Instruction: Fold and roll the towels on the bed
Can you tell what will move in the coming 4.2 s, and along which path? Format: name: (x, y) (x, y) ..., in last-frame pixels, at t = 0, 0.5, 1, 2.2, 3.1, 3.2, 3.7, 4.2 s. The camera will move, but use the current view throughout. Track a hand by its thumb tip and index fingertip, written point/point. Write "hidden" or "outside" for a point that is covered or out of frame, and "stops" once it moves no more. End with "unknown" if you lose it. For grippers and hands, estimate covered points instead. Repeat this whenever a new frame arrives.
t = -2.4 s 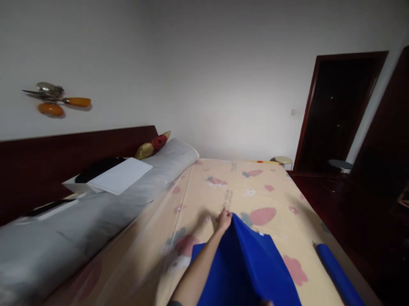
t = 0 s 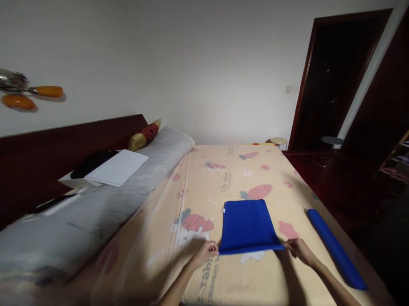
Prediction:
blue towel: (248, 228) (251, 239) (250, 239) (250, 244) (250, 247) (250, 247) (248, 247) (248, 235)
left hand: (223, 252)/(218, 254) (221, 275)/(218, 280) (242, 253)/(246, 238) (225, 279)/(218, 287) (236, 271)/(236, 253) (229, 273)/(228, 255) (239, 257)/(240, 242) (239, 243)/(242, 230)
right hand: (284, 242)/(289, 254) (290, 269)/(291, 279) (255, 255)/(250, 243) (288, 276)/(291, 282) (258, 265)/(259, 250) (265, 266)/(269, 250) (254, 256)/(255, 242) (248, 244)/(246, 232)

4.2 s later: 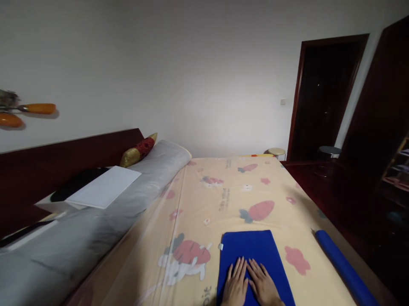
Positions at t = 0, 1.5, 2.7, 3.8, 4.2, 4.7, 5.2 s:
blue towel: (252, 268) (248, 251) (254, 280) (255, 286) (256, 281) (256, 288) (255, 280)
left hand: (243, 278)/(245, 261) (242, 247)/(244, 234) (250, 300)/(251, 279) outside outside unknown
right hand: (252, 280)/(249, 263) (248, 246)/(246, 234) (264, 297)/(261, 277) outside outside outside outside

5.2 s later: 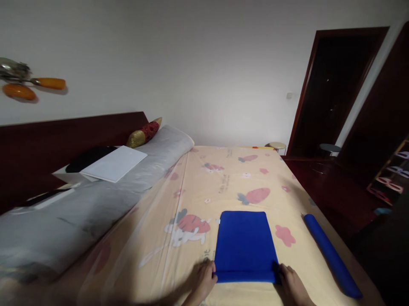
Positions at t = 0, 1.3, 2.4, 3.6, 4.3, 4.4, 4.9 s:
left hand: (209, 278)/(216, 272) (243, 301)/(251, 276) (236, 299)/(243, 277) (209, 288)/(222, 277) (209, 287)/(215, 279) (212, 287)/(220, 276) (237, 290)/(238, 278)
right hand: (281, 274)/(277, 271) (266, 290)/(260, 272) (271, 289)/(272, 268) (281, 288)/(274, 279) (287, 285)/(279, 274) (283, 285)/(274, 272) (264, 285)/(265, 281)

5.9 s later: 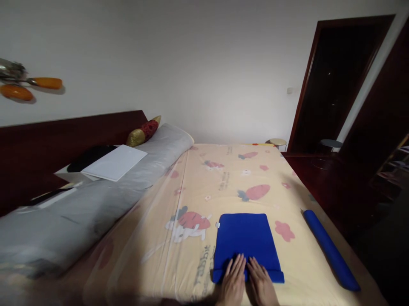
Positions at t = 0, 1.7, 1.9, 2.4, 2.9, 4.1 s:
left hand: (237, 276)/(245, 260) (225, 285)/(232, 271) (224, 279)/(232, 273) (215, 272)/(221, 265) (217, 266)/(222, 252) (239, 259)/(244, 245)
right hand: (254, 279)/(249, 263) (269, 278)/(265, 271) (272, 272)/(268, 267) (275, 268)/(272, 260) (276, 265)/(279, 262) (245, 261)/(241, 249)

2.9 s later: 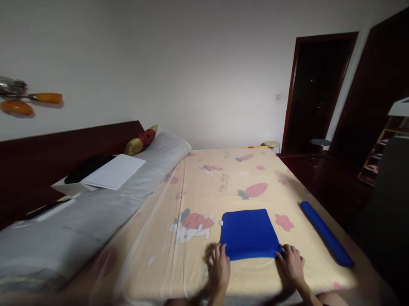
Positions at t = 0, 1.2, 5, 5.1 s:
blue towel: (249, 235) (248, 233) (247, 243) (247, 243)
left hand: (223, 258)/(227, 245) (244, 251)/(248, 237) (245, 261)/(248, 250) (238, 259)/(240, 246)
right hand: (278, 252)/(281, 249) (250, 252)/(245, 242) (252, 264)/(249, 252) (259, 260)/(257, 248)

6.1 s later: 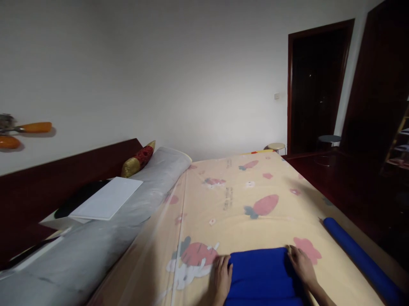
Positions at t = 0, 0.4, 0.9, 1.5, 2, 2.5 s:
blue towel: (262, 279) (263, 276) (263, 272) (259, 271) (262, 279) (263, 275)
left hand: (230, 262)/(232, 257) (229, 258)/(231, 257) (228, 256)/(228, 255) (250, 271)/(248, 252) outside/(255, 297) outside/(249, 292)
right hand: (289, 251)/(288, 248) (287, 248)/(285, 250) (287, 244)/(287, 248) (268, 269)/(266, 251) outside/(280, 293) outside/(285, 295)

